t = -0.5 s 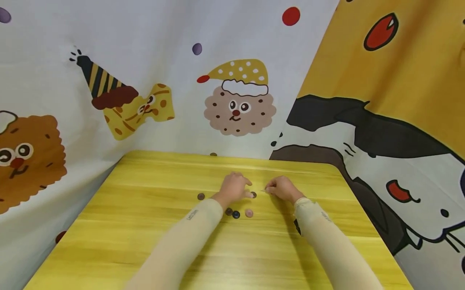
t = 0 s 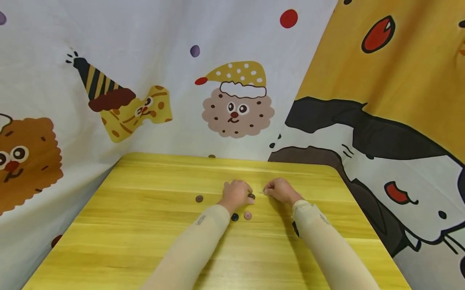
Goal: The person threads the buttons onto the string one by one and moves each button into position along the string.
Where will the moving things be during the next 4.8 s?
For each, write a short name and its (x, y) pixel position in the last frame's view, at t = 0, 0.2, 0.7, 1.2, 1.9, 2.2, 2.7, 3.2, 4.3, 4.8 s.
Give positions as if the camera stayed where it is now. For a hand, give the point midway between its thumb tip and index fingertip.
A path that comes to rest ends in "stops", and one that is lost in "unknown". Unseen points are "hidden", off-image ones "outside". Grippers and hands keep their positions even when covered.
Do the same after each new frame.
thin beige string: (263, 192) (263, 192) (262, 193) (261, 183) (248, 185) stops
dark brown button: (251, 197) (252, 196) (251, 197) (241, 184) (237, 182) (237, 182) (239, 182) stops
left hand: (255, 198) (255, 198) (253, 201) (242, 185) (235, 183) (235, 184) (237, 184) stops
right hand: (266, 192) (267, 192) (265, 192) (262, 181) (250, 183) (247, 184) (248, 183) (247, 184) (245, 185) (249, 186)

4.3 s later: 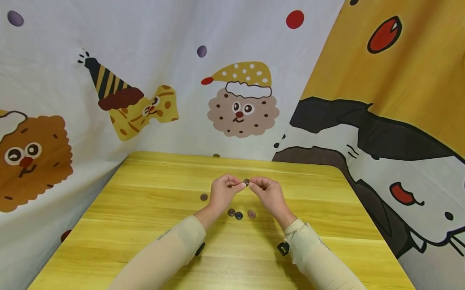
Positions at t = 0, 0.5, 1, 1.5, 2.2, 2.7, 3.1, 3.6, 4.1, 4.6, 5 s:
thin beige string: (251, 185) (252, 186) (252, 185) (252, 186) (251, 185) (250, 187) (250, 187) (250, 194) (252, 198) (251, 200) (256, 186)
dark brown button: (246, 182) (246, 180) (245, 179) (246, 180) (247, 182) (249, 183) (250, 185) (248, 190) (248, 190) (247, 190) (261, 189)
right hand: (250, 184) (254, 185) (255, 184) (253, 185) (253, 185) (252, 187) (252, 186) (250, 191) (249, 188) (245, 192) (260, 189)

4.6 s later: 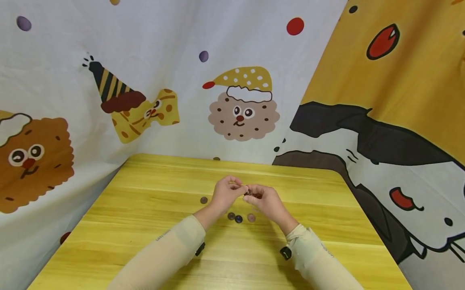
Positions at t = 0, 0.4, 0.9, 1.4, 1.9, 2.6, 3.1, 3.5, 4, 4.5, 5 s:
thin beige string: (251, 203) (256, 189) (262, 188) (262, 191) (262, 195) (254, 197) (256, 200) (257, 200) (265, 199) (271, 204) (272, 206)
dark brown button: (247, 193) (261, 192) (279, 194) (282, 200) (284, 199) stops
left hand: (246, 186) (243, 181) (240, 179) (238, 181) (239, 183) (243, 189) (245, 190) (244, 190) (250, 194) (256, 218) (255, 215)
right hand: (245, 195) (260, 192) (280, 193) (282, 201) (281, 194) (247, 190) (249, 194) (252, 194) (261, 190) (264, 194) (263, 194)

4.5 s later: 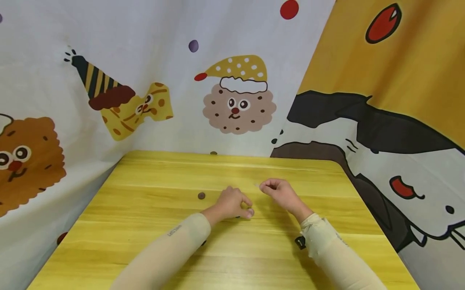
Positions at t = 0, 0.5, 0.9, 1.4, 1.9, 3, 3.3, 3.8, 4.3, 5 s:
thin beige string: (269, 198) (270, 200) (258, 195) (253, 192) (253, 192) (251, 190) (251, 190) (250, 191) (248, 193) (246, 192)
pink button: (251, 212) (251, 210) (239, 181) (241, 180) (243, 181) (246, 184) (248, 186) (248, 189) (246, 191) (246, 192)
left hand: (254, 213) (253, 210) (240, 180) (241, 180) (242, 181) (245, 185) stops
right hand: (262, 188) (261, 189) (254, 188) (250, 187) (251, 186) (250, 188) (250, 188) (248, 190) stops

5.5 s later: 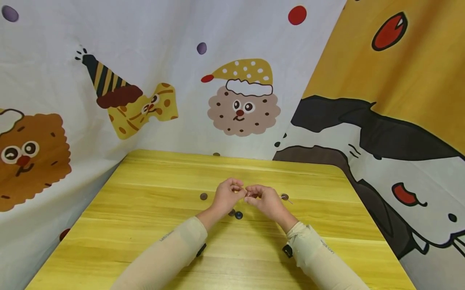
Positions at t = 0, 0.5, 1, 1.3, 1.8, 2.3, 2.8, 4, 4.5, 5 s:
thin beige string: (247, 194) (249, 195) (251, 197) (250, 198) (252, 199) (253, 198) (255, 200) (253, 194) stops
pink button: (247, 196) (249, 197) (251, 199) (251, 199) (254, 199) (256, 200) (261, 203) (259, 202) (259, 203) (263, 203)
left hand: (246, 190) (250, 191) (250, 193) (250, 193) (250, 193) (250, 194) (249, 193) (239, 183) stops
right hand: (246, 195) (248, 196) (248, 204) (249, 205) (251, 202) (255, 204) (260, 207) stops

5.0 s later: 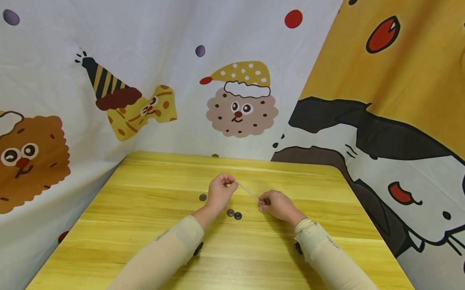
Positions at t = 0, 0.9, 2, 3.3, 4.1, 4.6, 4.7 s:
pink button: (262, 203) (263, 203) (263, 202) (272, 199) (276, 199) stops
right hand: (261, 207) (276, 188) (263, 204) (272, 201) (259, 192) (243, 195) (244, 194)

